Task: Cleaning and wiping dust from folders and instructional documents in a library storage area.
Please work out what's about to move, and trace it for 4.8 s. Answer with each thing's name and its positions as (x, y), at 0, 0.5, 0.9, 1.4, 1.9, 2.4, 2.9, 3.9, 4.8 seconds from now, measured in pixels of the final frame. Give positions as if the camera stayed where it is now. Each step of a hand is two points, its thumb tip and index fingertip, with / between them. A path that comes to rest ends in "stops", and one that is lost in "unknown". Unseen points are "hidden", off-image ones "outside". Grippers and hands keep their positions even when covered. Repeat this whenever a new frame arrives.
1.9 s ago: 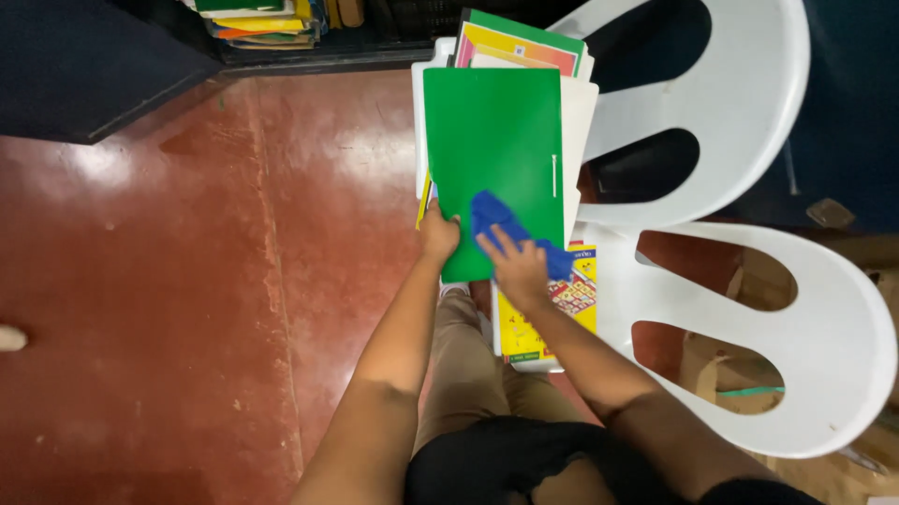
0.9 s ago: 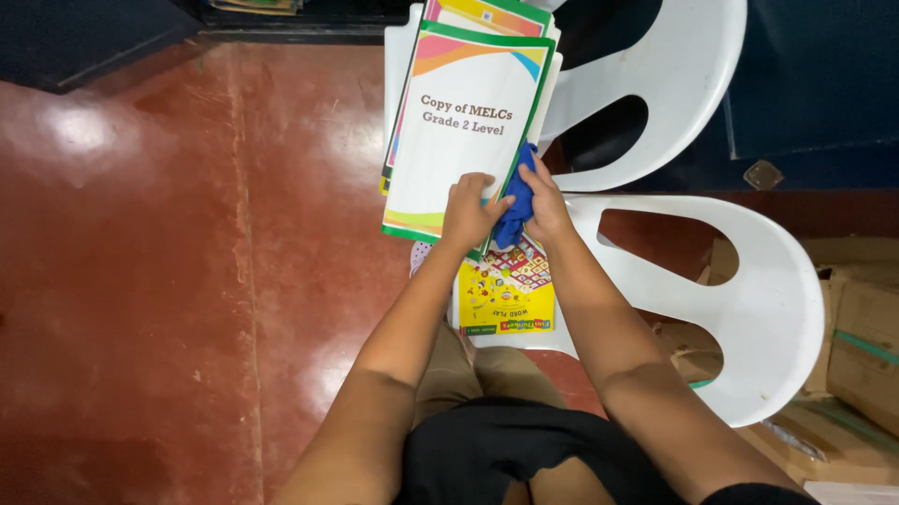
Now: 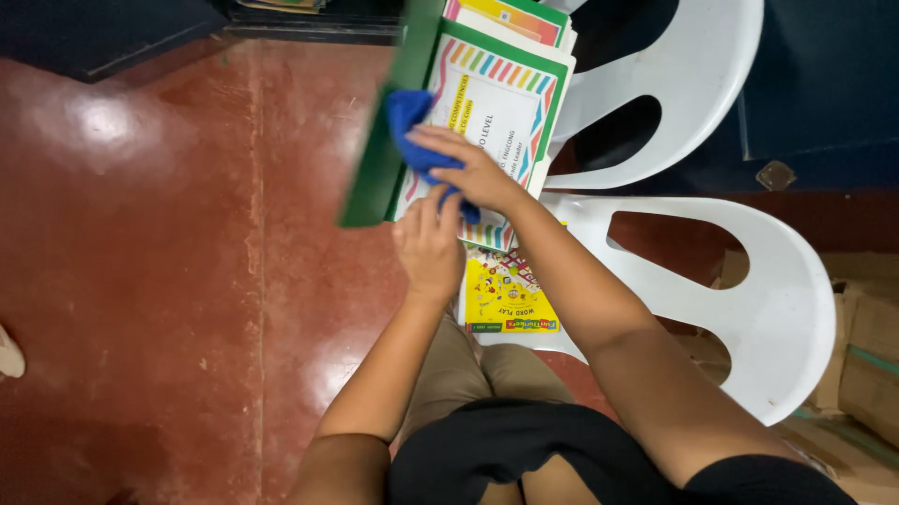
blue cleaning cloth: (421, 144) (469, 175) (523, 92) (543, 71) (534, 58) (559, 156) (559, 147) (447, 126) (356, 151)
green MELCs Grade 2 folder with papers: (471, 133) (429, 106) (429, 129) (424, 136) (420, 137) (423, 133) (430, 130) (434, 115) (418, 128)
left hand: (444, 209)/(459, 195) (424, 188)/(429, 161) (425, 193)/(432, 153) (432, 166)/(447, 132) (445, 153)/(442, 132) (447, 149)/(447, 125) (452, 147)/(451, 127) (391, 219)/(387, 217) (333, 192)/(314, 176)
right hand: (431, 173)/(416, 138) (464, 207)/(441, 183) (500, 125)/(497, 91) (531, 95)/(522, 62) (526, 86)/(514, 59) (542, 167)/(552, 145) (545, 151)/(554, 129) (413, 139)/(412, 140) (350, 175)/(315, 160)

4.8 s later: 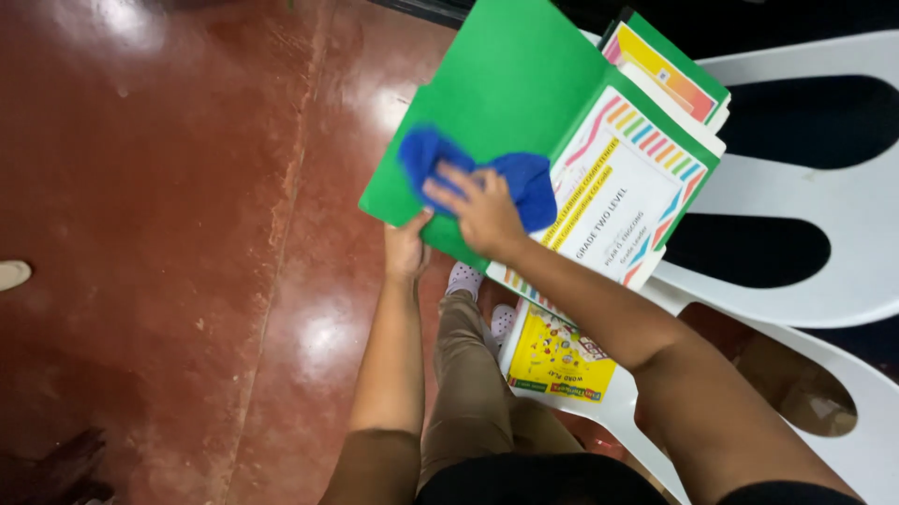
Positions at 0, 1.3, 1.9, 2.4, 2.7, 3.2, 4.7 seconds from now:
blue cleaning cloth: (480, 178) (510, 141) (579, 269) (580, 274) (588, 300) (611, 285) (559, 260)
green MELCs Grade 2 folder with papers: (548, 161) (560, 154) (541, 171) (529, 172) (536, 186) (537, 147) (551, 151)
left hand: (433, 210)/(412, 184) (427, 215)/(448, 187) (458, 250)/(453, 246) (510, 240)/(484, 220) (543, 251)/(523, 242) (532, 231)/(532, 236) (489, 208)/(484, 205)
right hand: (465, 202)/(432, 179) (497, 174)/(485, 132) (576, 273)/(613, 240) (578, 288)/(593, 261) (590, 309)/(614, 270) (628, 303)/(637, 270) (533, 279)/(528, 245)

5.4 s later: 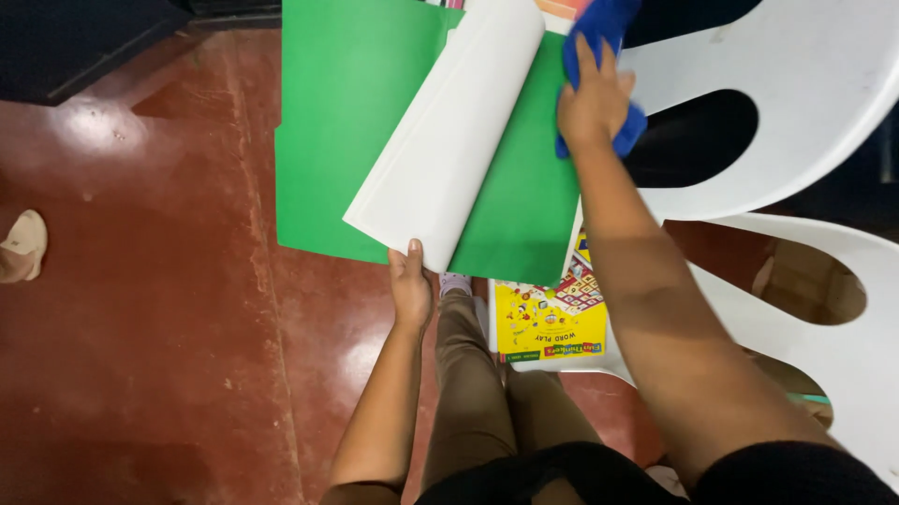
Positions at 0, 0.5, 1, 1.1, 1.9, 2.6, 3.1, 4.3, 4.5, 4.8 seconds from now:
blue cleaning cloth: (601, 67) (542, 151) (564, 166) (535, 232) (559, 285) (526, 247) (555, 257) (594, 320) (619, 328) (633, 247)
green MELCs Grade 2 folder with papers: (438, 140) (458, 143) (440, 155) (442, 161) (424, 204) (430, 157) (471, 189) (541, 298) (558, 329) (585, 231)
left hand: (411, 244)/(414, 237) (407, 244)/(404, 231) (414, 245)/(405, 231) (421, 243)/(407, 229) (479, 252)/(469, 236) (422, 229)/(394, 230) (419, 255)/(414, 235) (492, 334)/(501, 277) (500, 360)/(512, 305) (480, 305)/(482, 228)
right hand: (566, 92)/(573, 40) (512, 170)/(498, 146) (543, 197)/(533, 153) (522, 257)/(502, 222) (553, 308)/(533, 278) (517, 256)/(528, 215) (550, 254)/(573, 230) (593, 313)/(588, 291) (615, 315)/(617, 280) (647, 252)/(666, 206)

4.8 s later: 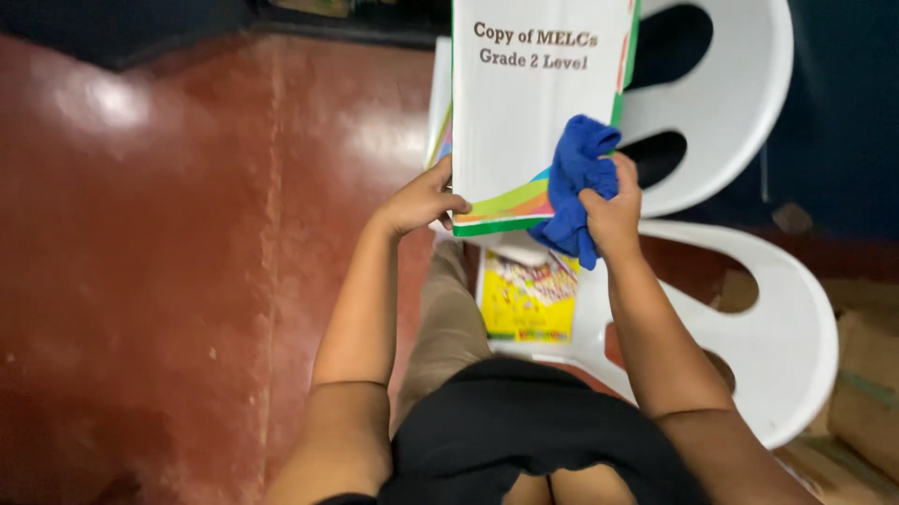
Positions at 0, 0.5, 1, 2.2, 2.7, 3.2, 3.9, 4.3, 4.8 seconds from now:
blue cleaning cloth: (577, 187) outside outside outside (515, 126) (548, 202) (556, 192) (541, 183) (540, 186)
green MELCs Grade 2 folder with papers: (537, 98) outside outside outside hidden hidden hidden hidden hidden
left hand: (467, 205)/(474, 154) outside outside (417, 50)/outside (442, 178)/(424, 111) (460, 272)/(450, 207) (452, 264)/(438, 190) (443, 243)/(433, 166) (428, 223)/(427, 143)
right hand: (587, 191)/(598, 154) outside outside (476, 24)/outside (527, 160)/(530, 94) (566, 237)/(563, 169) (571, 221)/(578, 146) (555, 212)/(571, 139) (560, 218)/(554, 154)

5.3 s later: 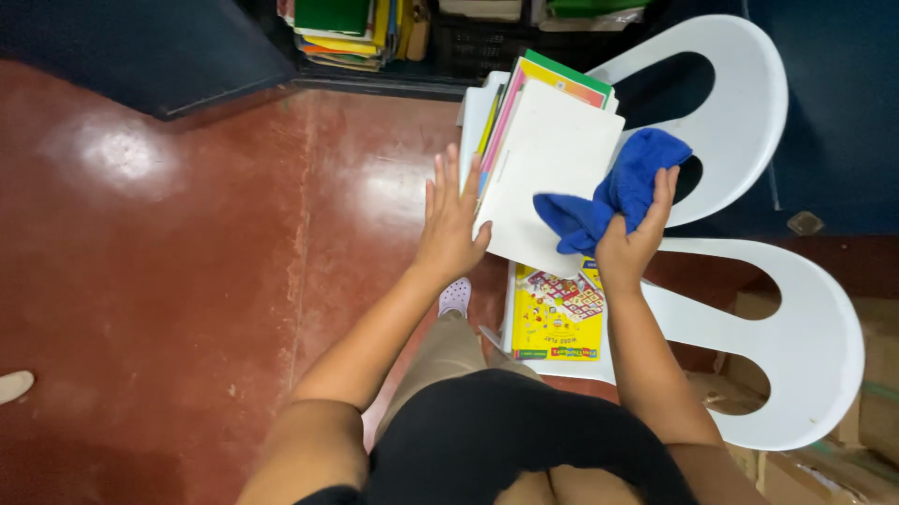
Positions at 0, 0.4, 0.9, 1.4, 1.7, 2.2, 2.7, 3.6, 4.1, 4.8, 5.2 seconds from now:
blue cleaning cloth: (618, 194) (534, 196) (535, 149) (561, 152) (504, 136) (494, 219) (482, 237) (576, 233) (569, 151) (494, 150) (488, 172)
plain white folder: (548, 175) (548, 175) (519, 174) (517, 176) (520, 177) (527, 182) (531, 184) (534, 192) (522, 182) stops
left hand: (486, 224)/(474, 155) (462, 242)/(449, 219) (458, 239)/(440, 229) (465, 234)/(438, 228) (465, 238)/(439, 231) (463, 243)/(442, 238) (455, 223)/(459, 234) (468, 245)/(461, 250) (462, 243)/(450, 244) stops
right hand: (622, 221)/(661, 167) (519, 218)/(526, 182) (514, 168)/(523, 138) (542, 159)/(552, 135) (496, 154)/(496, 122) (486, 238)/(479, 211) (474, 261)/(472, 230) (553, 244)/(565, 218) (552, 163)/(559, 139) (476, 151)/(469, 150) (484, 193)/(474, 164)

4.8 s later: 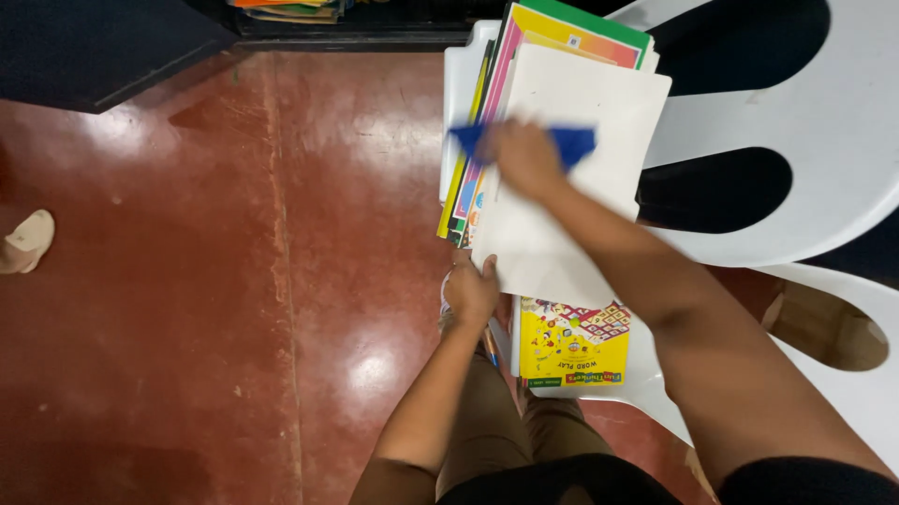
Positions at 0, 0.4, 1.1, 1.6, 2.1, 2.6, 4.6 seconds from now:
blue cleaning cloth: (523, 144) (516, 176) (549, 263) (611, 291) (852, 344) (837, 247) (512, 289)
plain white folder: (565, 177) (565, 185) (569, 183) (592, 212) (665, 308) (593, 223) (552, 192)
left hand: (490, 260)/(470, 259) (492, 262)/(470, 259) (495, 261)/(473, 254) (556, 282)/(538, 272) (593, 293)/(558, 268) (537, 224)/(511, 226) (461, 287)/(462, 283)
right hand: (498, 149)/(489, 147) (512, 201)/(497, 168) (532, 293)/(533, 255) (572, 319)/(571, 272) (752, 358)/(782, 319) (794, 255)/(851, 257) (483, 311)/(466, 287)

